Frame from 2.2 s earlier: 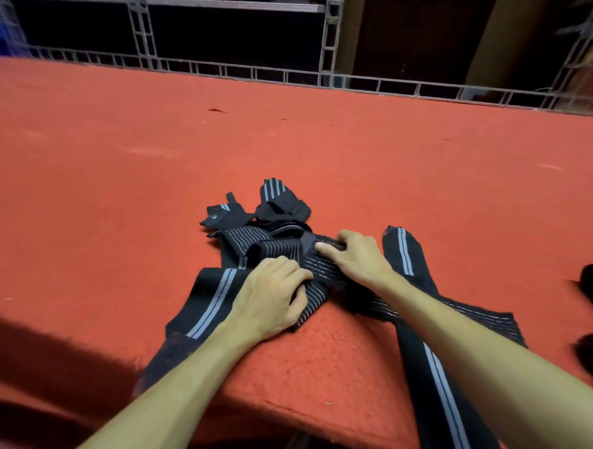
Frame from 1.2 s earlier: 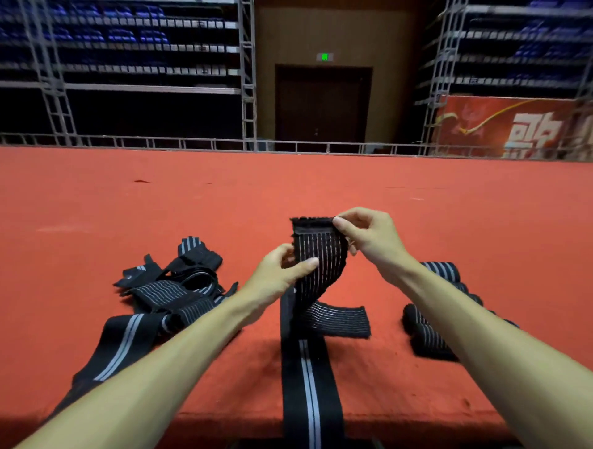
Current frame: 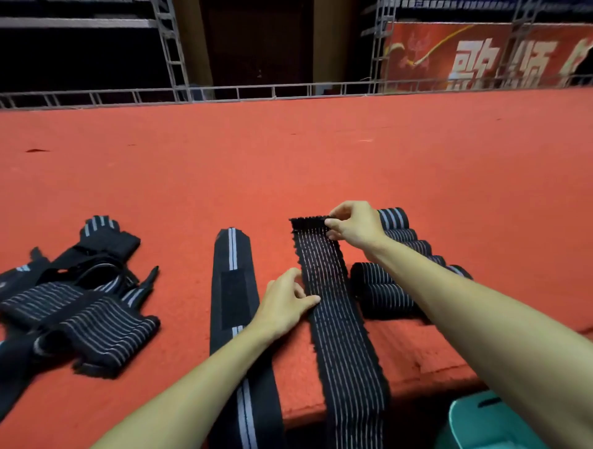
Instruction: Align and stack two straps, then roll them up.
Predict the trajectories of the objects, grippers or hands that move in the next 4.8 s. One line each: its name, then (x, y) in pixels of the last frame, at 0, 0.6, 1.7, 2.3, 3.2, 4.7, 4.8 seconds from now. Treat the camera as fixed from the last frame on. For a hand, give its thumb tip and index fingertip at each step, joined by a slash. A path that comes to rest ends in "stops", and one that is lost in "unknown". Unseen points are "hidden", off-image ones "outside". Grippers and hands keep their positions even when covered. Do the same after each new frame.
black thin-striped strap: (338, 319) (353, 345) stops
black thin-striped strap: (83, 319) (83, 319) (157, 278) (251, 308) (262, 303) (287, 342) (284, 337)
left hand: (318, 294)/(307, 280) (224, 297)/(232, 285) (131, 330)/(131, 297) (171, 318)/(183, 306) (122, 313)/(119, 303) (271, 292)/(256, 273) (267, 298)/(251, 274)
right hand: (326, 221)/(328, 220) (291, 254)/(288, 241) (179, 271)/(191, 273) (281, 295)/(292, 291) (120, 293)/(126, 307) (273, 229)/(272, 221) (273, 238)/(270, 230)

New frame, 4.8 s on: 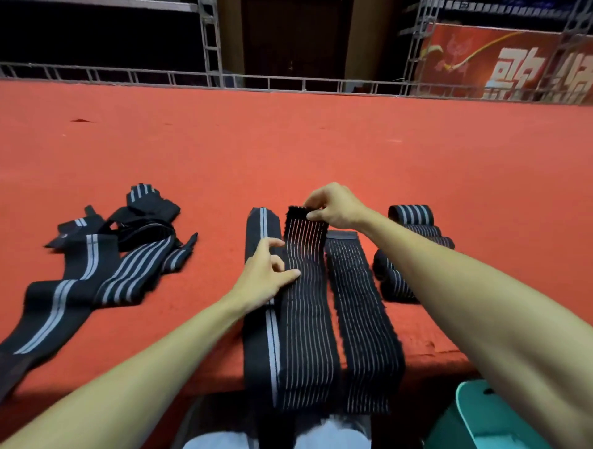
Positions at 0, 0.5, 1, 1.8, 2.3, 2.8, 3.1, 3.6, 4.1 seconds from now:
black thin-striped strap: (365, 319) (365, 319) (359, 308) (394, 310) (316, 332) (298, 303) (298, 286) (299, 285) (297, 251)
black thin-striped strap: (306, 310) (304, 336) (299, 342) (299, 342) (299, 342) (299, 342) (299, 342) (341, 353) (332, 340)
left hand: (299, 269)/(285, 246) (305, 266)/(312, 264) (322, 270)/(326, 238) (361, 269)/(359, 265) (311, 283)/(318, 276) (282, 237)/(286, 236) (283, 228)/(285, 227) (283, 231)/(285, 230) (292, 205)/(298, 205)
right hand: (307, 217)/(304, 211) (294, 233)/(296, 227) (346, 238)/(348, 232) (367, 177)/(353, 170) (334, 229)/(333, 224) (307, 242)/(308, 240) (304, 231)/(304, 230) (304, 234)/(301, 233) (311, 205)/(305, 208)

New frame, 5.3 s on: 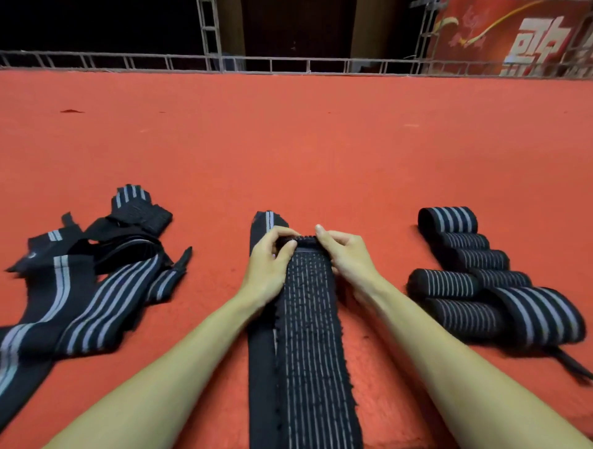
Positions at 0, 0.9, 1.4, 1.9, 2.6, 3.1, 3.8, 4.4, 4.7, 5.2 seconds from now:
black thin-striped strap: (315, 338) (310, 321) (313, 316) (310, 315) (309, 319) (308, 317) (307, 313) (305, 311) (307, 315) (305, 306)
left hand: (293, 242)/(301, 238) (294, 250)/(302, 242) (298, 252)/(305, 241) (293, 246)/(301, 244) (292, 260)/(297, 249) (284, 237)/(296, 239) (286, 262)/(295, 235) (292, 257)/(292, 238) (290, 269)/(299, 236) (294, 245)/(293, 244)
right hand: (313, 227)/(308, 252) (309, 254)/(308, 244) (314, 238)/(310, 246) (306, 262)/(307, 249) (307, 246)/(302, 252) (305, 260)/(305, 246) (306, 253)/(302, 245) (306, 249)/(301, 241) (302, 251)/(300, 246) (304, 268)/(307, 248)

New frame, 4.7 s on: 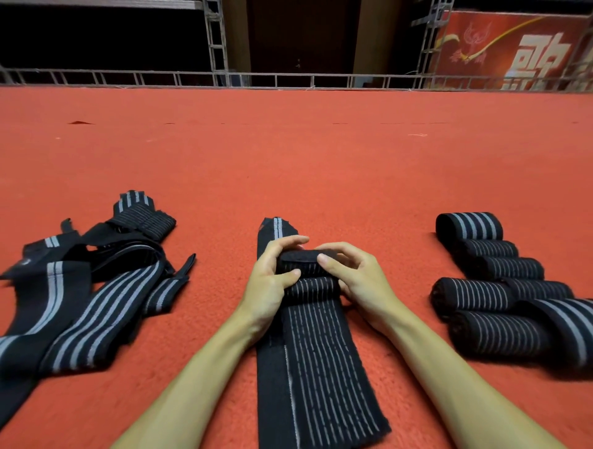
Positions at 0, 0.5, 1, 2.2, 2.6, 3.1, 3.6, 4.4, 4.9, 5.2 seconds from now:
black thin-striped strap: (322, 329) (320, 318) (317, 305) (305, 270) (308, 267) (298, 262) (303, 268) (305, 267) (407, 243) (449, 260)
black thin-striped strap: (306, 262) (312, 261) (308, 267) (303, 254) (308, 258) (298, 249) (303, 259) (305, 267) (407, 243) (449, 260)
left hand: (303, 277)/(313, 240) (307, 250)/(305, 250) (304, 283)/(306, 263) (300, 267)/(299, 240) (306, 265)/(306, 238) (285, 234)/(287, 239) (306, 267)/(297, 242) (302, 266)/(300, 249) (383, 244)/(385, 231) (425, 260)/(426, 250)
right hand: (316, 257)/(313, 252) (318, 275)/(322, 253) (318, 257)/(312, 258) (307, 263)/(311, 245) (315, 265)/(318, 246) (308, 282)/(312, 246) (317, 251)/(312, 247) (320, 252)/(311, 244) (416, 229)/(409, 230) (488, 239)/(478, 234)

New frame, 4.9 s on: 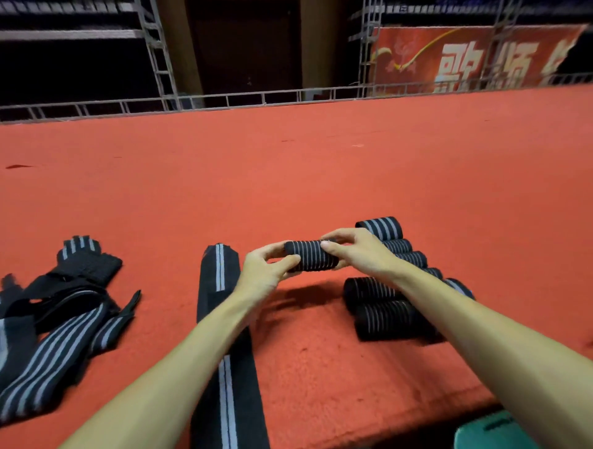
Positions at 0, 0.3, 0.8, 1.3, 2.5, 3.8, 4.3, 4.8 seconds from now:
black thin-striped strap: (310, 256) (351, 263) (360, 271) stops
black thin-striped strap: (310, 256) (351, 263) (360, 271) stops
black strap with four wide grey stripes: (54, 361) (54, 361) (54, 361) (54, 361) (118, 339) (176, 303) (191, 304) (184, 295)
left hand: (297, 258)/(298, 247) (338, 265)/(339, 257) (331, 267)/(322, 250) (103, 343)/(120, 328) (95, 349)/(109, 327) (124, 347)/(137, 333) (135, 345)/(145, 335) (192, 330)/(210, 318)
right hand: (322, 242)/(319, 243) (382, 241)/(377, 238) (362, 255)/(355, 245) (191, 308)/(189, 295) (156, 309)/(166, 319) (238, 281)/(229, 286) (237, 305)/(234, 293) (224, 326)/(223, 329)

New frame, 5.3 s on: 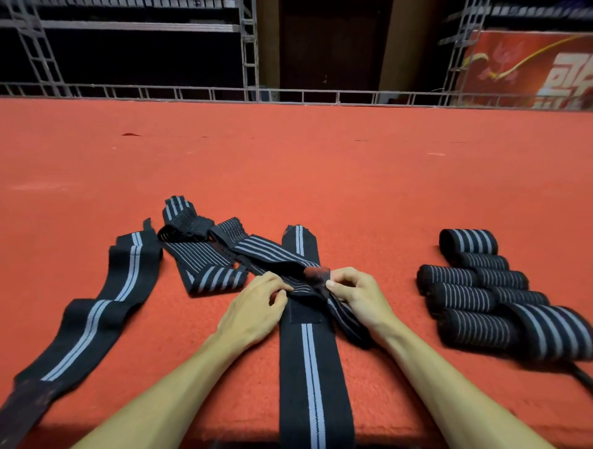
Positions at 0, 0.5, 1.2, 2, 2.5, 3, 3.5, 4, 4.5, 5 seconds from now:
black strap with four wide grey stripes: (306, 268) (363, 264) (415, 203) (455, 242) (565, 327) (419, 311) (402, 321) (418, 338) (416, 344) (416, 344)
black thin-striped strap: (230, 234) (230, 234) (230, 234) (230, 234) (230, 234) (230, 234) (230, 234) (230, 234) (275, 268) (285, 266)
left hand: (283, 289)/(294, 291) (290, 288)/(289, 297) (404, 217)/(408, 192) (462, 157)/(460, 190) (587, 234)/outside (397, 283)/(397, 276) (383, 283)/(379, 257) (294, 288)/(311, 285) (263, 293)/(275, 289) (259, 301)/(271, 293)
right hand: (326, 285)/(327, 289) (407, 236)/(400, 240) (535, 89)/(523, 89) outside (522, 113)/(529, 101) (420, 200)/(414, 192) (391, 237)/(389, 234) (375, 248)/(370, 232) (314, 269)/(333, 279) (318, 262)/(323, 260)

